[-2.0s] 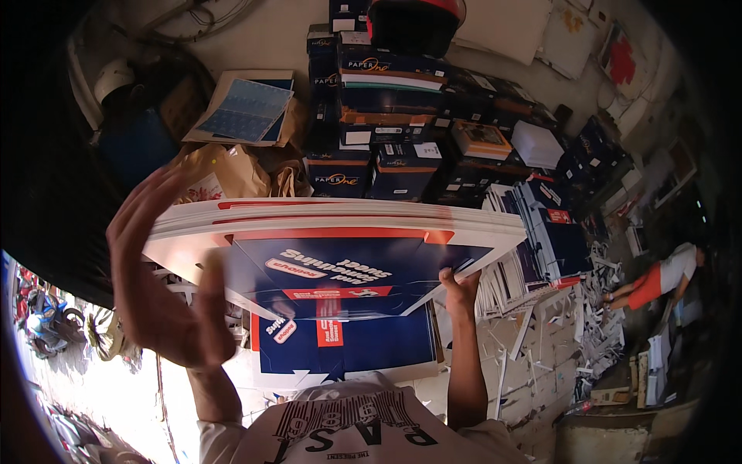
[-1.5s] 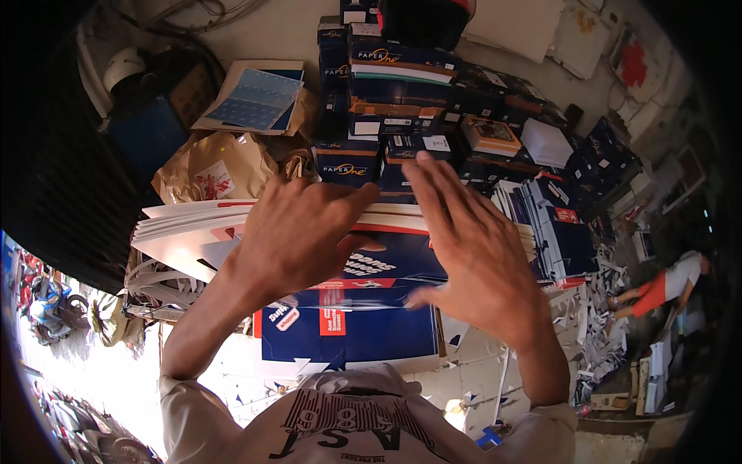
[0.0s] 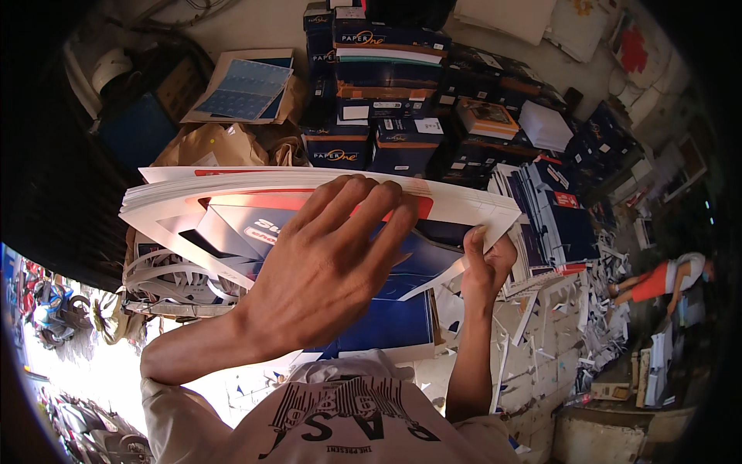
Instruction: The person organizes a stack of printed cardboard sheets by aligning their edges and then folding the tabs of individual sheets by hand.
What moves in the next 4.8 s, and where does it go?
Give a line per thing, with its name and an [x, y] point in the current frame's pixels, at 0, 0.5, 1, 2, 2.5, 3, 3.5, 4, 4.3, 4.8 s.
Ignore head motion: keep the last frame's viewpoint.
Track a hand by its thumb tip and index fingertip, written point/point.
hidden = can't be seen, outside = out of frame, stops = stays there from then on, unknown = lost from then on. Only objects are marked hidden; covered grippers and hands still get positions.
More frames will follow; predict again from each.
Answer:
stack of navy, red and white printed cardboard sheets: [313, 226] [298, 226] [309, 219] [270, 276] [285, 261] [309, 238] [285, 251] [271, 272] [310, 307] [322, 313]
left hand: [383, 262]/[404, 201] [384, 296]/[372, 273] [377, 297]/[379, 272] [258, 205]/[225, 178] [233, 145]/[229, 178] [219, 145]/[172, 103] [223, 248]/[242, 256] [338, 258]/[325, 234] [385, 287]/[364, 272] [367, 308]/[348, 293]
right hand: [472, 230]/[461, 223] [421, 175]/[411, 189] [427, 236]/[420, 241] [339, 214]/[386, 184] [355, 225]/[405, 203] [376, 233]/[438, 222] [365, 217]/[415, 189] [446, 283]/[461, 249] [436, 311]/[450, 293] [391, 326]/[401, 304]

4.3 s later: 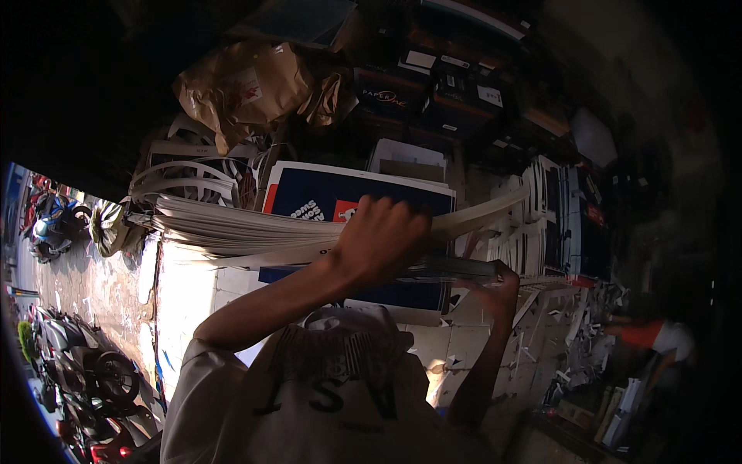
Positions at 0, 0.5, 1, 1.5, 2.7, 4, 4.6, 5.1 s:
stack of navy, red and white printed cardboard sheets: [336, 246] [350, 255] [361, 264] [303, 288] hidden [335, 230] [354, 280] [349, 269]
left hand: [432, 243]/[411, 221] [406, 261]/[387, 239] [362, 287]/[368, 253] [369, 322]/[377, 291] [414, 277]/[411, 246] [417, 220]/[404, 185] [394, 284]/[367, 271] [394, 277]/[368, 270]
right hand: [462, 282]/[479, 267] [417, 286]/[435, 265] [433, 316]/[452, 284] [393, 328]/[411, 299] [465, 309]/[430, 296] [408, 287]/[420, 276] [406, 298]/[397, 298] [411, 258]/[397, 279]

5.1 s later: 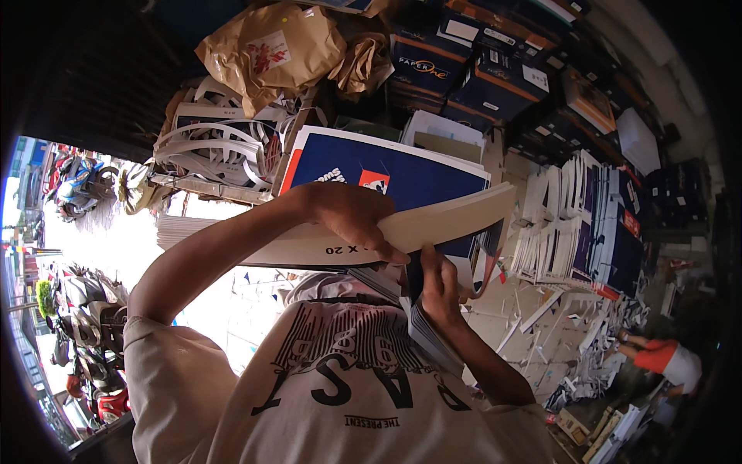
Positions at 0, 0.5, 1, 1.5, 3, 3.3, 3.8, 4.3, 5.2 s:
stack of navy, red and white printed cardboard sheets: [359, 249] [366, 227] [347, 221] [338, 228] [330, 234] [329, 223] [305, 254] [283, 237] [264, 245]
left hand: [405, 267]/[379, 253] [416, 252]/[381, 230] [401, 221]/[372, 197] [406, 211]/[365, 190] [407, 201]/[367, 175] [404, 208]/[367, 187] [254, 251]/[281, 209] [210, 213]/[228, 190] [212, 216]/[228, 230]
right hand: [430, 245]/[412, 264] [416, 258]/[420, 242] [420, 259]/[439, 245] [366, 239]/[395, 225] [353, 240]/[385, 244] [353, 243]/[385, 251] [333, 294]/[356, 266] [334, 247]/[357, 229] [215, 180]/[234, 194]

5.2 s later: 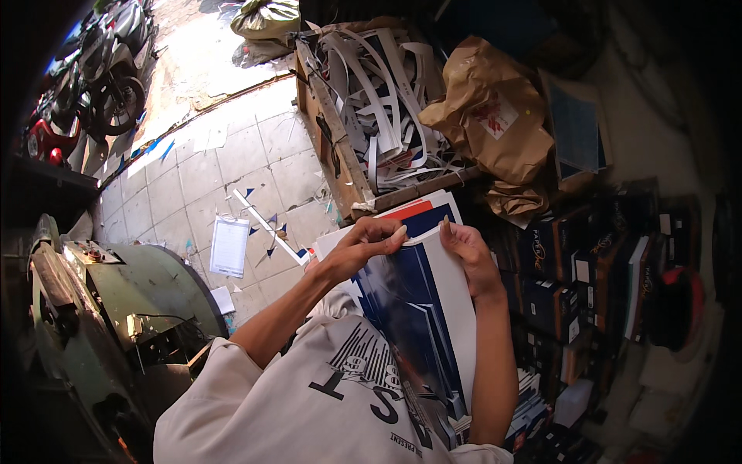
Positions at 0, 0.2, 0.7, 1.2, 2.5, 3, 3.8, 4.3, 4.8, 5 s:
stack of navy, red and white printed cardboard sheets: [423, 319] [422, 314] [419, 309] [419, 287] [425, 302] [429, 316] [410, 310] [423, 300] stops
left hand: [402, 235]/[388, 252] [404, 228]/[385, 241] [408, 236]/[411, 240] [406, 231]/[410, 233] [424, 256]/[421, 236] [411, 236]/[406, 252] [406, 267]/[395, 244] [430, 255]/[426, 237] [418, 261]/[424, 245] [429, 260]/[435, 244]
right hand: [443, 221]/[432, 243] [440, 218]/[431, 241] [407, 234]/[425, 229] [396, 237]/[430, 219] [409, 227]/[428, 218] [413, 210]/[433, 227] [412, 194]/[436, 219] [419, 222]/[438, 232] [422, 229]/[436, 238] [427, 227]/[442, 235]

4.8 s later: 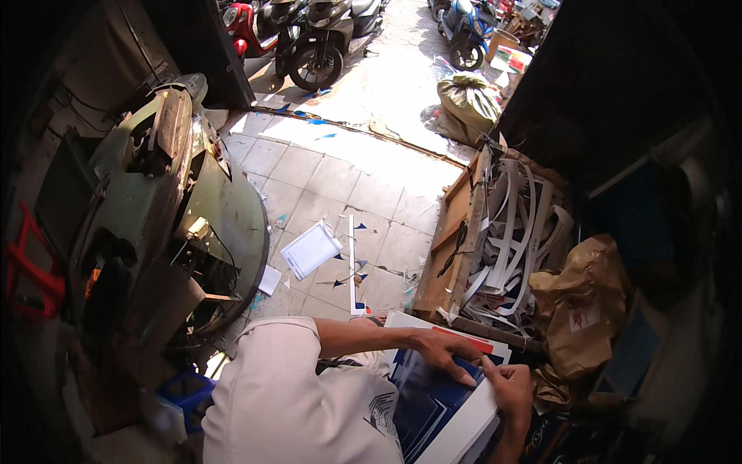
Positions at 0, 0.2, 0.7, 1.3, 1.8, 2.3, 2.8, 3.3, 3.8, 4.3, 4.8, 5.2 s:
stack of navy, red and white printed cardboard sheets: [446, 412] [445, 414] [443, 419] [444, 437] [436, 435] [441, 435] [449, 431] [454, 438] [431, 446] [426, 454] [440, 451] [438, 453]
left hand: [470, 384]/[477, 376] [475, 388]/[483, 380] [473, 398]/[472, 382] [479, 395]/[483, 379] [488, 381]/[478, 368] [503, 383]/[490, 371] [496, 369]/[466, 366] [494, 359]/[470, 359] outside outside outside outside
right hand: [486, 364]/[488, 377] [492, 365]/[495, 377] [485, 365]/[491, 381] [503, 382]/[507, 392] [502, 389]/[502, 391] [517, 383]/[514, 405] [516, 361]/[490, 395] [490, 412]/[487, 421] outside outside outside outside

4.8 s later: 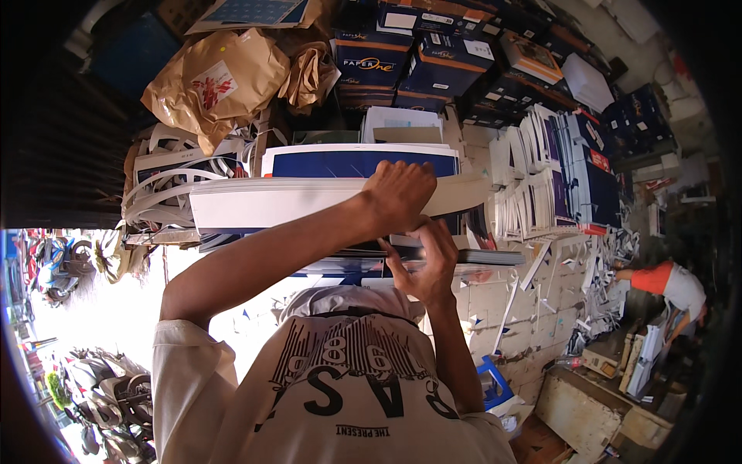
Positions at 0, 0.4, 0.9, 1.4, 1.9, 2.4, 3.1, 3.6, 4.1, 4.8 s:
stack of navy, red and white printed cardboard sheets: [342, 232] [352, 228] [351, 222] [351, 225] [342, 233] [336, 280] [293, 289] [273, 296] [267, 296] [260, 290]
left hand: [419, 223]/[412, 188] [406, 204]/[407, 170] [407, 183]/[406, 155] [404, 185]/[409, 166] [376, 173]/[345, 139] [329, 239]/[315, 197] [231, 352]/[227, 298] [219, 326]/[218, 309] [266, 312]/[212, 307] [258, 314]/[217, 299]
right hand: [394, 247]/[408, 233] [401, 222]/[409, 219] [418, 175]/[403, 199] [409, 176]/[400, 202] [414, 228]/[403, 252] [428, 275]/[414, 285] [255, 284]/[241, 225] [213, 322]/[217, 279] [208, 283]/[217, 277] [217, 300]/[216, 280]

